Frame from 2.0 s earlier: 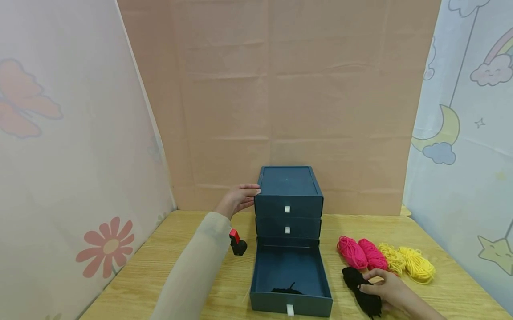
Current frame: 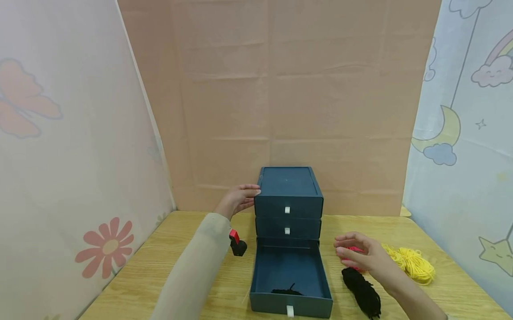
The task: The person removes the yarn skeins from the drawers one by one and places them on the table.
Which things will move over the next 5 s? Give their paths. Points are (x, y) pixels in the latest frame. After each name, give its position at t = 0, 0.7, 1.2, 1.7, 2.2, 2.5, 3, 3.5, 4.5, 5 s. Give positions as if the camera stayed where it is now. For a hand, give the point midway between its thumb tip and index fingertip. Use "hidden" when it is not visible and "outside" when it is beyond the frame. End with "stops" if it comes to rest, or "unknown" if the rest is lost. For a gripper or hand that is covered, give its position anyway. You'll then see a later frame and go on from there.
black yarn skein: (288, 292) (288, 292) (288, 292) (287, 291) (287, 291) (287, 285) (299, 262) (332, 243) (384, 281) (385, 295)
right hand: (344, 248) (296, 258) (287, 286) (288, 295) (288, 296) (287, 285) (302, 254) (340, 234) (391, 275) (391, 291)

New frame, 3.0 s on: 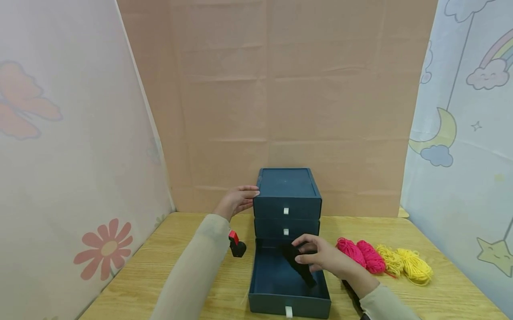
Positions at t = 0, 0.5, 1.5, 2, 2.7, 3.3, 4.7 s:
black yarn skein: (298, 262) (330, 244) (382, 281) (383, 295) stops
right hand: (300, 255) (338, 235) (389, 275) (389, 291) (387, 293) (384, 291) (389, 288)

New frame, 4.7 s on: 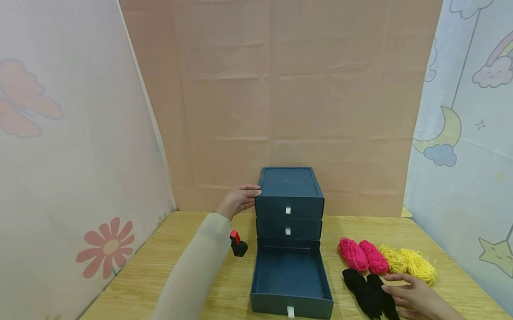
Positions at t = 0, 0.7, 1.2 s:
right hand: (392, 288) (391, 269) (349, 279)

